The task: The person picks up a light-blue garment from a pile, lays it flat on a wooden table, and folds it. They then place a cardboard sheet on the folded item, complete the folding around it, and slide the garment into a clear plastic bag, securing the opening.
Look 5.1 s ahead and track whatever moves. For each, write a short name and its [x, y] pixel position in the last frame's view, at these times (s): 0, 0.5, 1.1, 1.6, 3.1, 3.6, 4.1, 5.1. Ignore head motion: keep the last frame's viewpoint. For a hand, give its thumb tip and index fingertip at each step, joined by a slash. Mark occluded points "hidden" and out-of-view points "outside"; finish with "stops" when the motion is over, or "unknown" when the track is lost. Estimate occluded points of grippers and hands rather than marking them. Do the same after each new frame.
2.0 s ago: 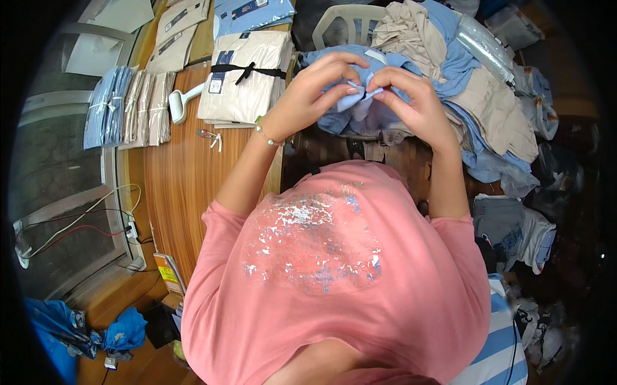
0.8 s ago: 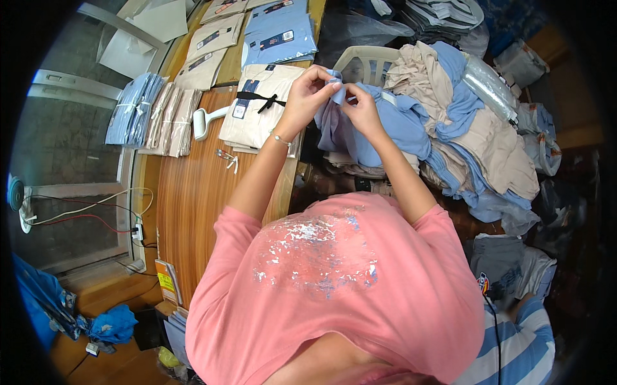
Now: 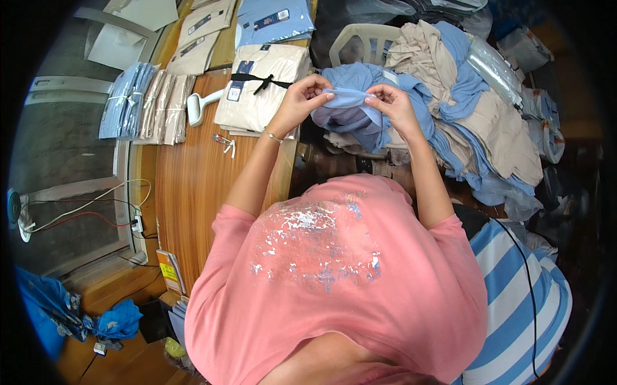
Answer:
light-blue buttoned shirt: [355, 101] [362, 109] [356, 112] [361, 113] [427, 22] [381, 135] [291, 133] [209, 262]
left hand: [333, 97]/[332, 89] [334, 129]/[333, 123] [332, 134]/[331, 127] [374, 182]/[380, 172] [355, 71]/[360, 65] [301, 130]/[306, 123] [189, 154]/[185, 150] [178, 320]/[176, 314]
right hand: [365, 101]/[365, 95] [366, 129]/[368, 124] [367, 136]/[369, 131] [368, 124]/[358, 115] [487, 117]/[489, 114] [505, 121]/[507, 113] [418, 52]/[408, 42] [223, 80]/[213, 84]

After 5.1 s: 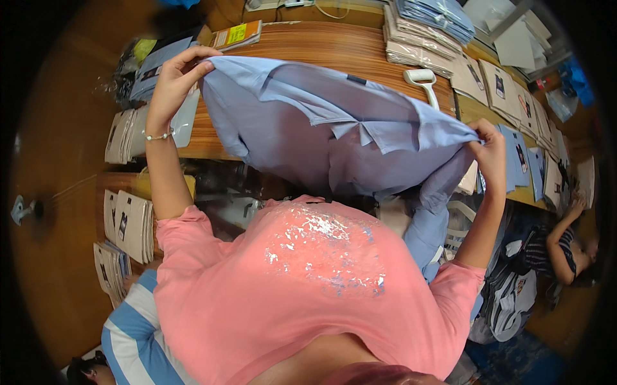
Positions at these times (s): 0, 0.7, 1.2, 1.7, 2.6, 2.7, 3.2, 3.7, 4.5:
light-blue buttoned shirt: [333, 130] [294, 111] [299, 125] [301, 129] [297, 129] stops
small thread snips: [392, 99] [392, 99] [392, 99] [394, 93] [297, 85] [296, 84] [298, 80] [318, 70] [402, 84]
left hand: [211, 62]/[217, 57] [240, 42]/[235, 32] [288, 86]/[289, 79] [298, 82]/[296, 85] [297, 78]/[296, 82] [297, 77]/[295, 82] [298, 74]/[294, 80] [275, 61]/[274, 68] [295, 107]/[289, 106]
right hand: [470, 138]/[468, 128] [367, 67]/[380, 56] [338, 111]/[346, 101] [395, 97]/[403, 98] [297, 90]/[304, 82] [296, 90]/[303, 82] [298, 84]/[306, 77] [318, 75]/[328, 69] [397, 87]/[405, 85]

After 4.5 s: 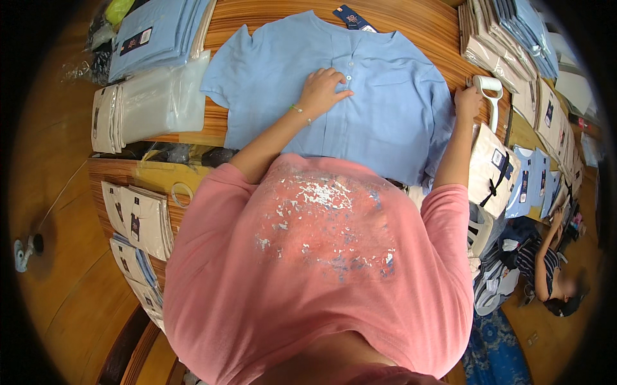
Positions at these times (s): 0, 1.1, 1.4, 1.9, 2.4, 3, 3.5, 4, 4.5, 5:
light-blue buttoned shirt: [342, 104] [343, 102] [338, 102] [338, 102] [343, 104] [342, 105] [342, 105] [342, 94] [343, 100] [425, 69]
small thread snips: [469, 85] [357, 83] [362, 77] [461, 80] [466, 86] [355, 90] [350, 92] [472, 85] [473, 93] [473, 93]
left hand: [350, 90]/[342, 85] [344, 87]/[339, 87] [334, 83]/[331, 83] [294, 99]/[296, 85] [337, 87]/[336, 85] [338, 89]/[335, 87] [339, 89]/[337, 88] [260, 111]/[259, 94] [269, 35]/[264, 28] unknown
right hand: [461, 84]/[469, 84] [357, 89]/[361, 82] [360, 81]/[365, 75] [454, 81]/[464, 80] [464, 87]/[470, 89] [354, 91]/[361, 91] [351, 97]/[358, 94] [471, 81]/[475, 84] [438, 88]/[438, 89] [577, 163]/[582, 154]

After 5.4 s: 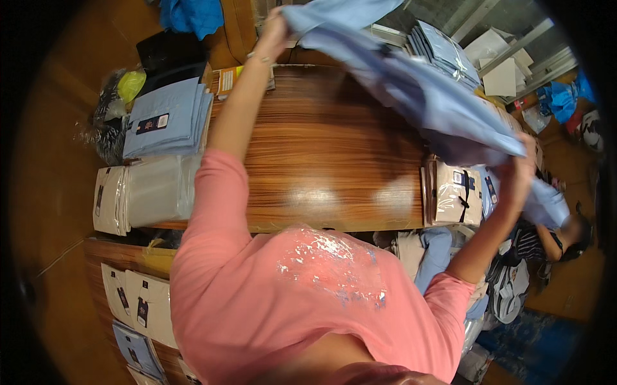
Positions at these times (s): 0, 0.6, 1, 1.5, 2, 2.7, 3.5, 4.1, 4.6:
light-blue buttoned shirt: [429, 96] [301, 116] [318, 149] [320, 148] [318, 150] [286, 148] stops
left hand: [290, 8]/[294, 3] [251, 172]/[237, 159] [270, 195]/[255, 176] [269, 159]/[267, 130] [254, 134]/[245, 121] [214, 187]/[203, 175] [157, 194]/[159, 198] [148, 198]/[150, 194] [171, 207]/[154, 215]
right hand: [513, 142]/[512, 132] [360, 153]/[361, 138] [382, 195]/[383, 176] [374, 203]/[379, 186] [380, 131]/[376, 123] [388, 187]/[404, 171] [300, 188]/[295, 167] [287, 199]/[280, 178] [210, 213]/[194, 210]

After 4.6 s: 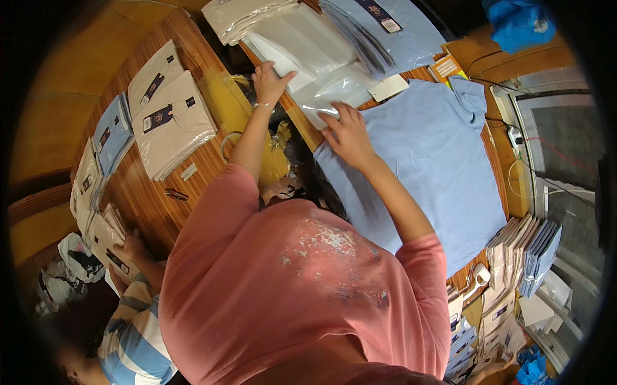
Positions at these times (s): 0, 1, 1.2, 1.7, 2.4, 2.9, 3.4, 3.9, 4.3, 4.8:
light-blue buttoned shirt: [424, 168] [424, 168] [424, 168] [424, 168] [424, 168] [424, 168] [415, 195] [415, 209] [443, 199] [440, 194]
cardboard sheet: [281, 60] [277, 50] [263, 49] [377, 99] [402, 146] [397, 144] [378, 133] stops
left hand: [295, 76]/[272, 63] [284, 62]/[281, 62] [261, 66]/[259, 63] [374, 138]/[364, 78] [367, 160]/[385, 140] [369, 161]/[379, 142] [321, 192]/[322, 197] [299, 158]/[305, 156] [419, 171]/[429, 161] [428, 167]/[429, 161]
right hand: [327, 131]/[321, 113] [309, 77]/[302, 65] [309, 78]/[302, 64] [395, 142]/[406, 126] [415, 178]/[420, 171] [410, 181]/[424, 170] [390, 294]/[381, 291] [403, 307]/[404, 305] [453, 284]/[452, 277] [464, 268]/[462, 262]

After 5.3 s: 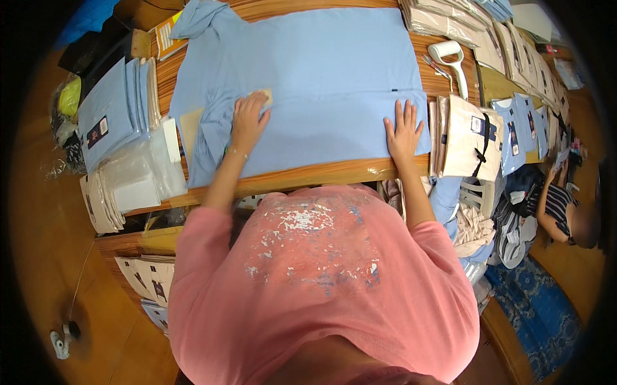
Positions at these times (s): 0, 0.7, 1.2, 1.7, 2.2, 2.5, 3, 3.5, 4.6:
light-blue buttoned shirt: [313, 91] [285, 104] [280, 108] [292, 116] [301, 114] [307, 101] [310, 116] [305, 132] [272, 148]
left hand: [269, 108]/[266, 94] [196, 137]/[200, 134] [211, 142]/[202, 137] [207, 154]/[224, 145] [198, 189]/[203, 182] [195, 72]/[175, 68] [179, 103]/[174, 98] [230, 180]/[224, 170] [256, 130]/[258, 147]
right hand: [386, 119]/[399, 102] [233, 153]/[223, 149] [278, 1]/outside [378, 141]/[358, 127] [379, 144]/[366, 128] [389, 27]/[381, 15] [443, 84]/[442, 77] [435, 148]/[424, 138] [271, 205]/[268, 166]

